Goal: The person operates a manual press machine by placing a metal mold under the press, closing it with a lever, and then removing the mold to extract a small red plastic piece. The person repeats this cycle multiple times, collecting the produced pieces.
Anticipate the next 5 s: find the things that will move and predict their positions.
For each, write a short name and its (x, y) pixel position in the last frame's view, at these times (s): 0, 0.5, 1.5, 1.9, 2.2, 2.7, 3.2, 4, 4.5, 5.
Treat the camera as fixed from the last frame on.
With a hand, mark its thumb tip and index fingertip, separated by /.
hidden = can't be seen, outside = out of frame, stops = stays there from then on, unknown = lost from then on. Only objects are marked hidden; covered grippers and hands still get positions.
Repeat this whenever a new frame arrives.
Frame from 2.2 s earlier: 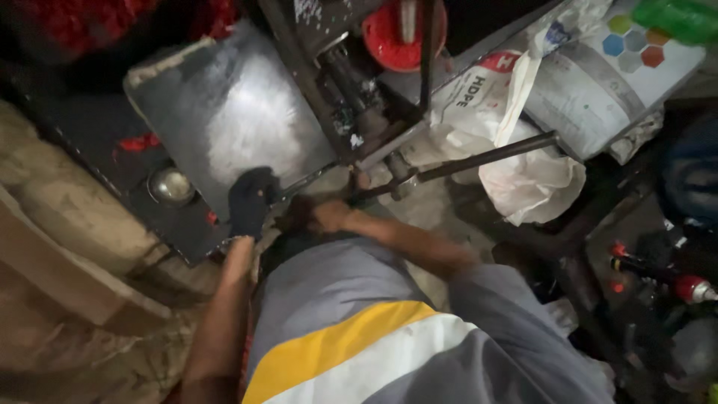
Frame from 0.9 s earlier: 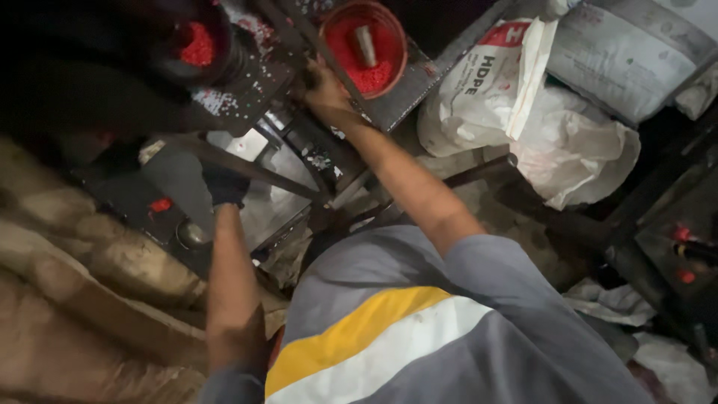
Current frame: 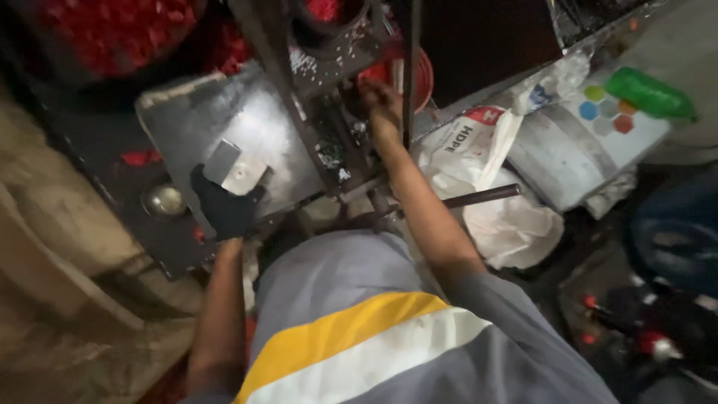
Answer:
metal mold half with guide pins: (222, 160) (205, 167) (221, 155) (232, 174) (246, 177) (218, 161) (220, 156) (197, 166) stops
metal mold half with cavity: (245, 175) (220, 181) (227, 179) (236, 189) (251, 191) (234, 179) (257, 179) (240, 200) (244, 190) (249, 194)
small red plastic piece: hidden hidden hidden hidden hidden hidden (258, 176) (268, 184) (263, 183) (263, 192)
left hand: (262, 185)/(202, 160) (253, 182)/(188, 170) (227, 163)/(208, 149) (242, 191)/(199, 162) (253, 193)/(219, 170) (226, 141)/(205, 136) (204, 127)/(193, 134) (268, 206)/(233, 192) (254, 202)/(237, 187) (240, 187)/(240, 194)
right hand: (367, 88)/(368, 74) (371, 92)/(371, 93) (242, 197)/(246, 137) (265, 194)/(262, 152) (265, 200)/(269, 158) (241, 198)/(253, 140) (264, 199)/(272, 150) (285, 187)/(284, 180) (268, 186)/(272, 180) (278, 194)/(277, 191)

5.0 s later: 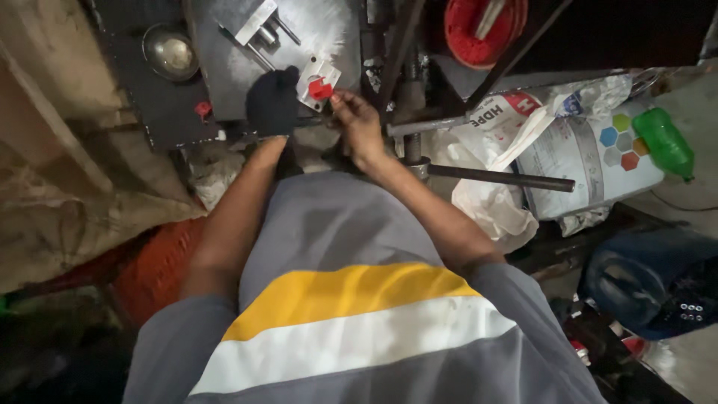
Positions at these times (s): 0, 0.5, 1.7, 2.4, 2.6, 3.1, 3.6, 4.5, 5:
metal mold half with guide pins: (257, 24) (257, 24) (288, 44) (319, 36) (320, 41) outside outside outside outside
metal mold half with cavity: (317, 84) (311, 87) (306, 57) (336, 70) (336, 73) (362, 21) outside (450, 7) (450, 7)
metal T-bar clamp handle: (422, 169) (422, 169) (422, 169) (422, 169) (422, 169) (422, 169) (422, 169) (442, 180) (427, 168)
left hand: (297, 73)/(290, 81) (208, 119)/(195, 105) outside (329, 79)/(317, 15) (335, 92)/(306, 11) (361, 52)/outside (401, 5)/outside (327, 46)/(330, 35) (328, 169)/(321, 159)
right hand: (337, 99)/(333, 96) outside (290, 75)/(326, 13) (450, 94)/(459, 82) (448, 92)/(455, 82) (448, 85)/(456, 72) (438, 79)/(445, 64) (458, 163)/(463, 155) (398, 156)/(391, 144)

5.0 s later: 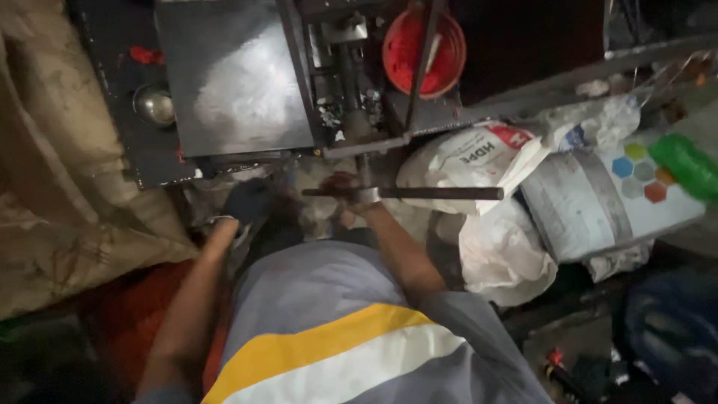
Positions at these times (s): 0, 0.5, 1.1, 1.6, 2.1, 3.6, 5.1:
metal T-bar clamp handle: (381, 193) (359, 204) (357, 198) (342, 177) (362, 194) stops
left hand: (275, 197)/(272, 189) (318, 206)/(304, 201) (254, 225)/(252, 215) (269, 126)/(274, 110) (309, 92)/(316, 100) (322, 98)/(329, 99) (321, 95)/(329, 101)
right hand: (341, 180)/(336, 169) (519, 226)/(509, 205) (475, 145)/(490, 161) (467, 133)/(472, 141) unknown

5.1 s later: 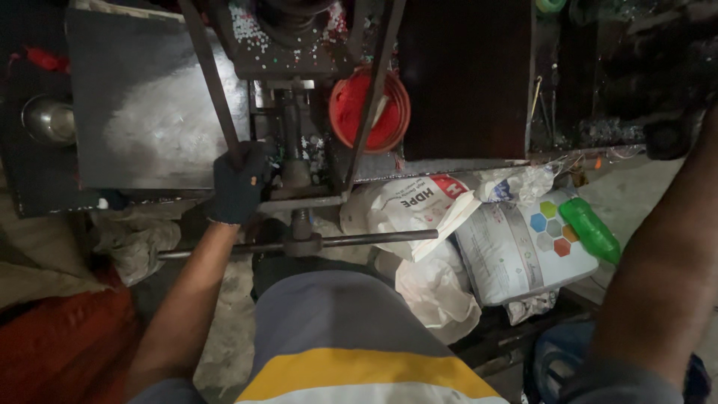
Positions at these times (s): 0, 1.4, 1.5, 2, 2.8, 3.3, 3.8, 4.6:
metal T-bar clamp handle: (302, 244) (302, 244) (302, 244) (302, 244) (320, 240) (301, 236) (315, 243) (311, 242)
left hand: (260, 149)/(269, 155) (259, 143)/(266, 148) (255, 141)/(259, 146) (222, 254)/(217, 214) (224, 250)/(224, 228) (237, 244)/(240, 236) (176, 163)/(186, 163) (254, 100)/(244, 71)

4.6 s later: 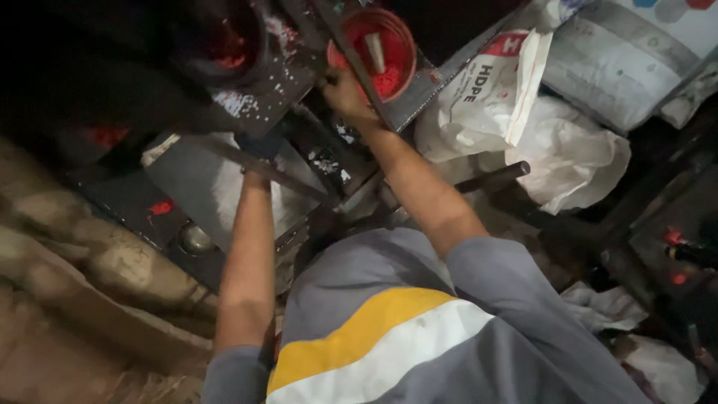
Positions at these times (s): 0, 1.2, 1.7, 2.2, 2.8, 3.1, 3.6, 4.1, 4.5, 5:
metal mold half with guide pins: hidden (235, 168) (212, 197) (209, 197) (224, 184) (239, 205) (237, 191) (222, 185) (231, 186) (219, 193)
metal mold half with cavity: hidden (241, 194) (222, 211) (221, 213) (232, 211) (247, 220) (250, 204) (242, 201) (283, 197) (281, 191)
left hand: (279, 124)/(255, 108) (264, 197)/(210, 191) (257, 201)/(192, 208) (204, 210)/(213, 198) (228, 193)/(216, 190) (236, 228)/(190, 210) (241, 209)/(208, 190) (212, 165)/(202, 176) (202, 165)/(197, 170) (268, 230)/(246, 220)
right hand: (317, 79)/(313, 73) (316, 93)/(313, 81) (360, 58)/(368, 48) (240, 224)/(218, 177) (251, 225)/(227, 166) (257, 220)/(249, 173) (268, 213)/(251, 165) (251, 216)/(238, 168) (289, 219)/(282, 171) (292, 199)/(295, 172)

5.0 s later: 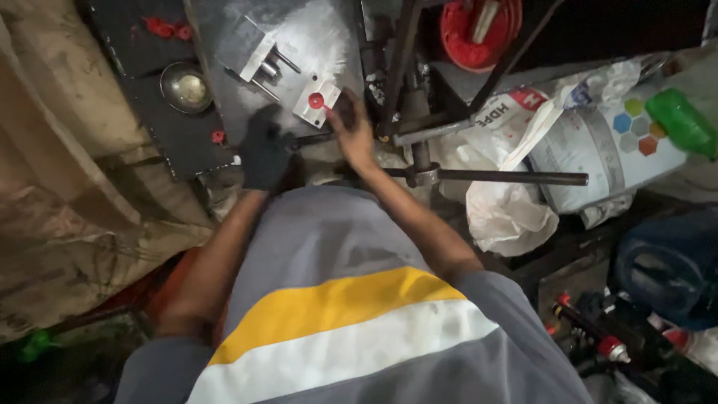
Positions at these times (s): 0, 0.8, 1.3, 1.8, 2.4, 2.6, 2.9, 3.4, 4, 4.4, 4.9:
metal mold half with guide pins: (259, 58) (259, 58) (259, 58) (259, 58) (264, 78) (266, 68) (271, 62) (270, 42) (307, 73) (314, 46) outside
metal mold half with cavity: (317, 101) (311, 96) (309, 100) (309, 106) (318, 122) (319, 111) (307, 96) (291, 58) (322, 102) (327, 76) (371, 14)
small red plastic piece: (316, 101) (310, 97) (311, 102) (275, 12) hidden hidden hidden hidden hidden hidden hidden
left hand: (289, 130)/(272, 106) (319, 122)/(287, 89) (317, 124)/(284, 93) (262, 137)/(264, 125) (247, 54)/(235, 29) (254, 48)/(244, 22) (256, 38)/(248, 15) (295, 78)/(244, 13) (326, 115)/(304, 50) (333, 100)/(294, 32) (364, 24)/outside
right hand: (326, 115)/(344, 91) (320, 113)/(328, 101) (321, 110)/(323, 105) (298, 24)/(298, 9) (304, 143)/(337, 101) (312, 132)/(339, 90) (297, 116)/(321, 61) (297, 106)/(315, 63) (436, 104)/(445, 92) (439, 100)/(445, 86) (428, 99)/(432, 86)

